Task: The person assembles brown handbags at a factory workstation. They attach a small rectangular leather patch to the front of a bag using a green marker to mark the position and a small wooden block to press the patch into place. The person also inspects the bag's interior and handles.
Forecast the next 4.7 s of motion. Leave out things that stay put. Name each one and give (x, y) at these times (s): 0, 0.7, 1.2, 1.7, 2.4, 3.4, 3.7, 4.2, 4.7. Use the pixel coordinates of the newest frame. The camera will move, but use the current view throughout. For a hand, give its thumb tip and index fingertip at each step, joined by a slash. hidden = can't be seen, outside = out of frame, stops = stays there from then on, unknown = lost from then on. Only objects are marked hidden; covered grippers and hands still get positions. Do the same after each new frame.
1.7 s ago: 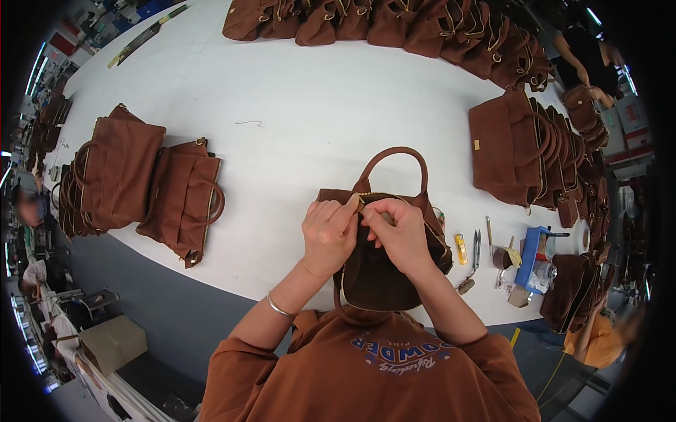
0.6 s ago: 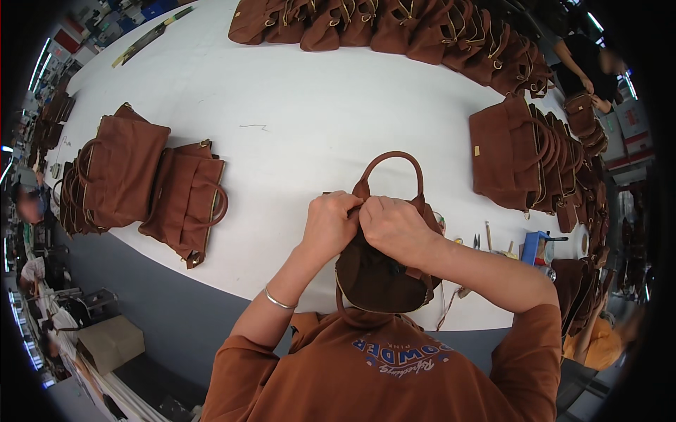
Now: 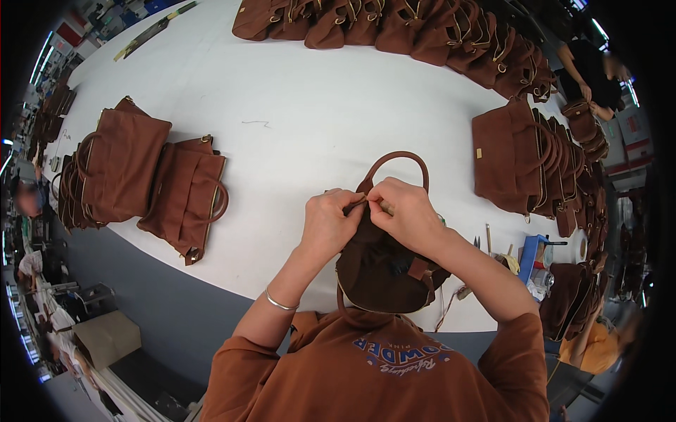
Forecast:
small tan block: hidden (386, 200) (380, 204) (384, 214) (383, 227) (380, 228) stops
left hand: (360, 205)/(360, 197) (355, 198)/(355, 183) (350, 191)/(352, 180) (345, 183)/(342, 181) (340, 177)/(339, 179) (337, 178)/(340, 178) (344, 176)/(344, 177) (343, 174)/(339, 176) (333, 175)/(328, 177)
right hand: (374, 205)/(378, 201) (370, 199)/(373, 193) (367, 198)/(370, 191) (367, 205)/(369, 196) (369, 220)/(370, 213) (366, 222)/(366, 215) stops

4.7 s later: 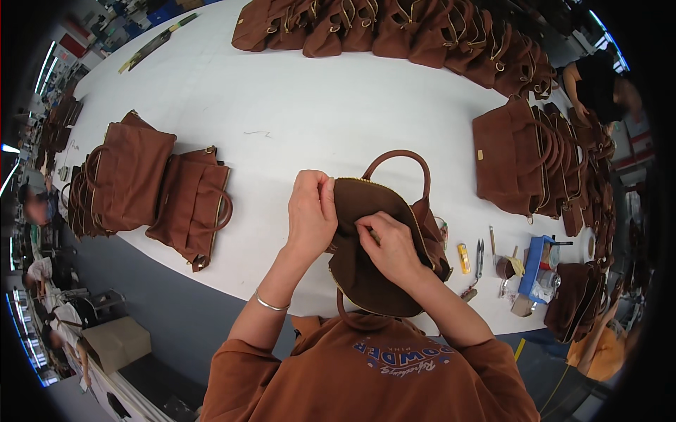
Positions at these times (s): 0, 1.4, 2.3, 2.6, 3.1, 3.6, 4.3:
brown handbag with gold zipper: (382, 243) (380, 243) (376, 241) (378, 242) (380, 243) (379, 251) (382, 257)
small tan block: (375, 235) (375, 235) (377, 234) (377, 236) (390, 220) (379, 217) (387, 231)
left hand: (329, 184)/(325, 185) (317, 178)/(322, 191) (253, 286)/(251, 279) (251, 265)/(242, 249) (345, 192)/(341, 176) (351, 207)/(353, 187) (356, 219)/(358, 195)
right hand: (362, 230)/(361, 225) (361, 230)/(360, 224) (360, 227)/(360, 225) (359, 231)/(361, 227) (368, 213)/(362, 210) (359, 205)/(361, 200) (366, 222)/(367, 221)

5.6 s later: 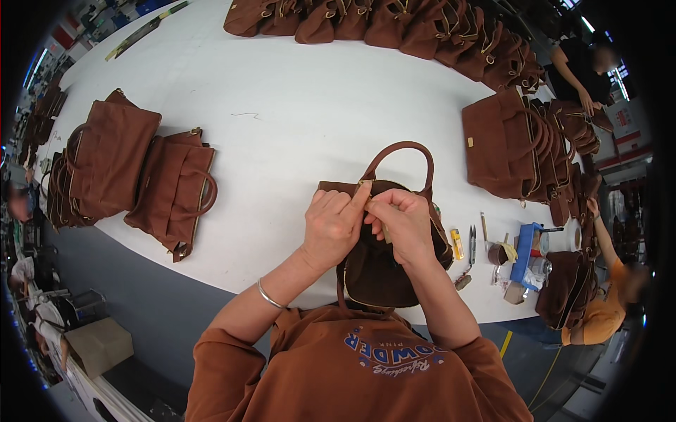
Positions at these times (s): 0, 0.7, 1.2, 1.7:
small tan block: (394, 209) (399, 213) (397, 213) (397, 227)

